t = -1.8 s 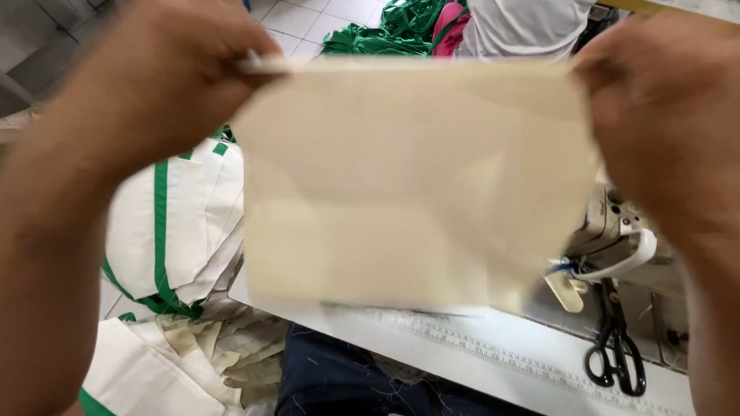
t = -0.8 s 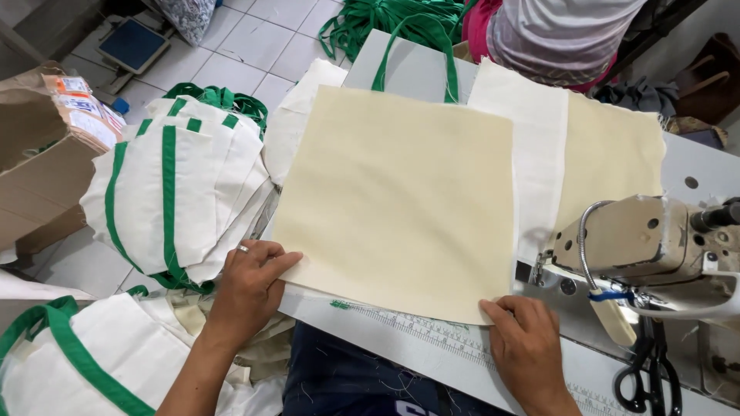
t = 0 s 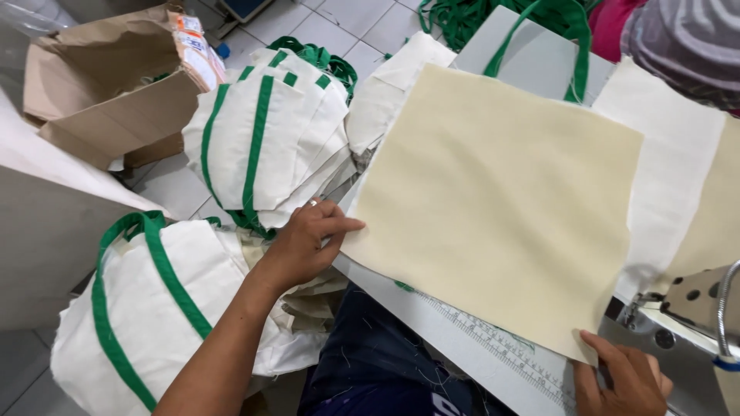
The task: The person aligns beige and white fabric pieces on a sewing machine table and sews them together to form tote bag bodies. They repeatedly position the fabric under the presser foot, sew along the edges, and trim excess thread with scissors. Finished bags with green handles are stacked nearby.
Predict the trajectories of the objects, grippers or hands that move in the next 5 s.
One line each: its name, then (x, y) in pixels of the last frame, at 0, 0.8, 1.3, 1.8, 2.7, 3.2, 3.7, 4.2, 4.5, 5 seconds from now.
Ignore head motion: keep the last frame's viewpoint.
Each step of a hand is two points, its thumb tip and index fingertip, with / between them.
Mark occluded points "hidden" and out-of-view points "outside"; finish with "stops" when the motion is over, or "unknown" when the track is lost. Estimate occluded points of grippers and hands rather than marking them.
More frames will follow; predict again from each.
beige fabric panel: (497, 208) (494, 198) (492, 200) (490, 207) (483, 193) (492, 196) (491, 195) (507, 200) (505, 202) (493, 205)
left hand: (342, 232)/(366, 222) (372, 206)/(376, 201) (371, 207)/(377, 203) (368, 208)/(376, 197) (362, 202)/(369, 175) (369, 201)/(368, 173) (371, 202)/(371, 174) (430, 250)/(428, 236) (463, 301)/(466, 287) (484, 307)/(482, 288)
right hand: (587, 361)/(583, 335) (575, 351)/(576, 337) (568, 352)/(570, 336) (571, 347)/(575, 337) (566, 347)/(569, 334) (574, 348)/(574, 335) (584, 340)/(579, 327) outside/(714, 394) outside/(720, 413) (549, 387)/(571, 363)

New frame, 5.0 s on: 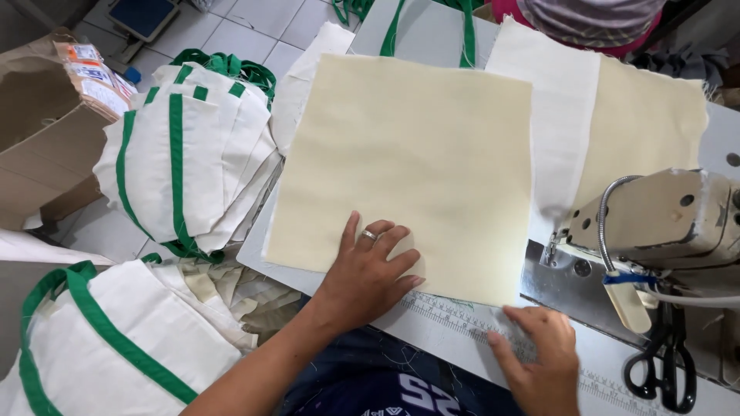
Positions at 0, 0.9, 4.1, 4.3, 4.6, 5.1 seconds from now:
beige fabric panel: (405, 179) (404, 171) (419, 130) stops
white hemmed pocket piece: hidden hidden (194, 114) (95, 224) (277, 386) (348, 307)
left hand: (416, 278)/(410, 261) (437, 236)/(430, 200) (149, 43)/(141, 23) (73, 104)/(96, 84) outside (267, 251)/(274, 261)
right hand: (491, 336)/(506, 309) (467, 333)/(485, 300) unknown

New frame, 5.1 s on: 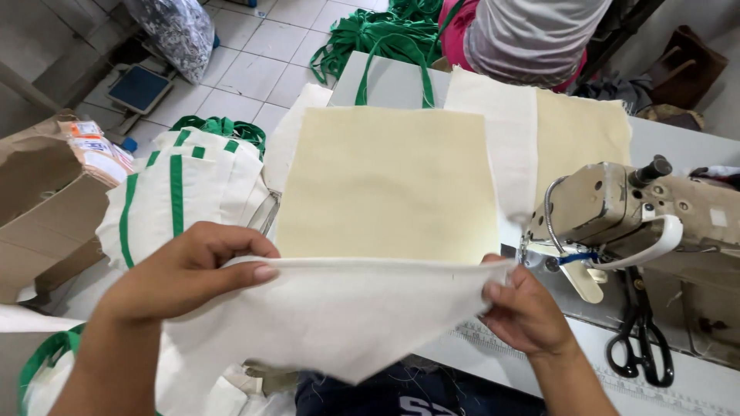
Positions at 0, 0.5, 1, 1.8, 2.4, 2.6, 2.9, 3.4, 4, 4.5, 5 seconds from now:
white hemmed pocket piece: (341, 312) (360, 284) (367, 250) (391, 238) (396, 242) (405, 247) (405, 247) (388, 241) (395, 242) (395, 240) (386, 241)
left hand: (269, 268)/(275, 278) (282, 233)/(281, 254) (311, 191)/(311, 201) (344, 192)/(345, 189) (345, 197)/(342, 194) (344, 199)/(343, 195) (342, 194)/(342, 192) (331, 193)/(336, 194) (300, 196)/(299, 191) stops
right hand: (483, 294)/(484, 289) (448, 312)/(444, 290) (478, 262)/(482, 260) (485, 274)/(501, 247) (487, 287)/(501, 248) (485, 288)/(505, 248) (480, 283)/(508, 250) stops

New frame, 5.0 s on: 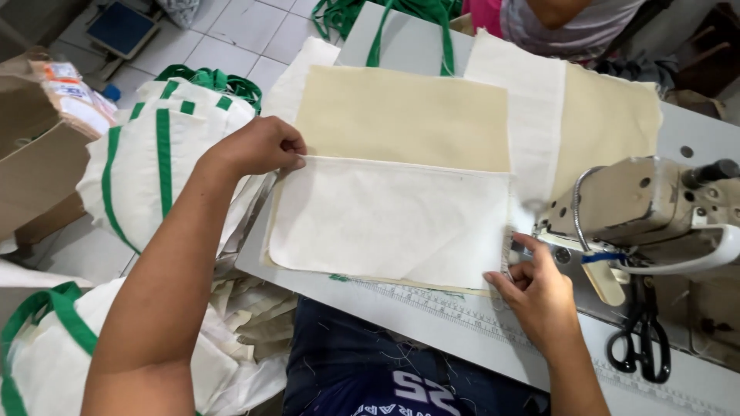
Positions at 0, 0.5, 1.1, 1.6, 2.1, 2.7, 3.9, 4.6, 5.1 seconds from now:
white hemmed pocket piece: (393, 222) (394, 221) (395, 222) (399, 225) (398, 224) (397, 224) (415, 227) (395, 222) (394, 221)
left hand: (299, 163)/(299, 162) (280, 150)/(284, 135) (349, 233)/(342, 217) (395, 210)/(393, 181) (379, 197)/(377, 164) (393, 226)/(387, 194) (362, 242)/(347, 187) stops
right hand: (489, 276)/(517, 238) (490, 277)/(518, 237) (505, 283)/(529, 248) (515, 282)/(538, 254) (517, 278)/(540, 254) (513, 279)/(524, 261) (492, 279)/(499, 269) (493, 292)/(496, 278) (490, 301)/(495, 279)

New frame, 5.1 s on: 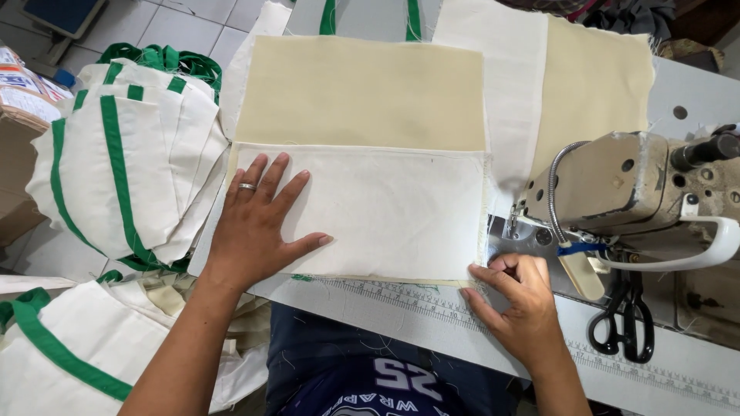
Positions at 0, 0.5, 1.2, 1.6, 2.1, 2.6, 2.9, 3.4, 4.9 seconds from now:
beige fabric panel: (362, 116) (362, 116) (362, 116) (362, 116) (362, 116) (362, 116) (362, 116) (362, 116) (353, 198)
white hemmed pocket piece: (358, 214) (360, 215) (362, 215) (361, 214) (361, 213) (362, 217) (342, 202) (349, 205) (346, 302)
white bag panel with green handle: (371, 18) (371, 18) (371, 18) (371, 18) (371, 18) (371, 18) (371, 18) (371, 18) (372, 56)
left hand: (325, 241)/(306, 174) (326, 241)/(306, 175) (322, 239)/(305, 178) (324, 239)/(307, 179) (325, 239)/(307, 180) (328, 244)/(311, 182) (419, 254)/(418, 192) (452, 264)/(456, 193) (441, 262)/(439, 251)
right hand: (465, 293)/(471, 270) (467, 294)/(474, 275) (467, 290)/(473, 273) (470, 281)/(472, 274) (468, 282)/(472, 281) (468, 287)/(472, 281) (467, 284)/(471, 282) (470, 282)/(474, 281) (470, 304)/(477, 289)

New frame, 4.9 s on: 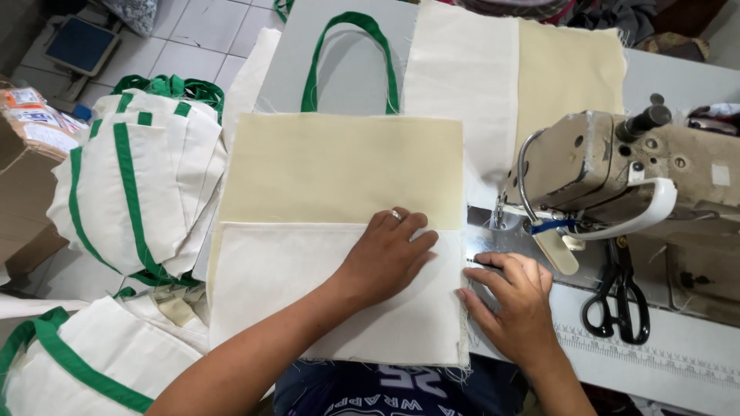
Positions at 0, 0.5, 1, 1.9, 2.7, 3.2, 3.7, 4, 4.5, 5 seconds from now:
beige fabric panel: (343, 196) (343, 194) (343, 193) (367, 214) (378, 183) (389, 154) (395, 137) (398, 147) (398, 138) (400, 138)
white hemmed pocket piece: (341, 295) (343, 297) (340, 293) (406, 325) (398, 288) (388, 255) (372, 223) (375, 231) (380, 238) (409, 229)
white bag panel with green handle: (351, 64) (350, 64) (346, 61) (367, 89) (397, 71) (402, 71) (413, 64) (421, 66) (435, 71) (373, 43)
left hand: (430, 252)/(427, 242) (418, 231)/(432, 227) (416, 235)/(431, 244) (497, 278)/(491, 234) (496, 255)/(496, 214) (482, 247)/(493, 204) (478, 235)/(488, 208) (475, 295)/(479, 263) (474, 306)/(477, 266) (340, 262)/(319, 212)
right hand: (460, 291)/(467, 276) (457, 290)/(467, 279) (454, 293)/(467, 278) (498, 283)/(497, 262) (510, 259)/(504, 239) unknown

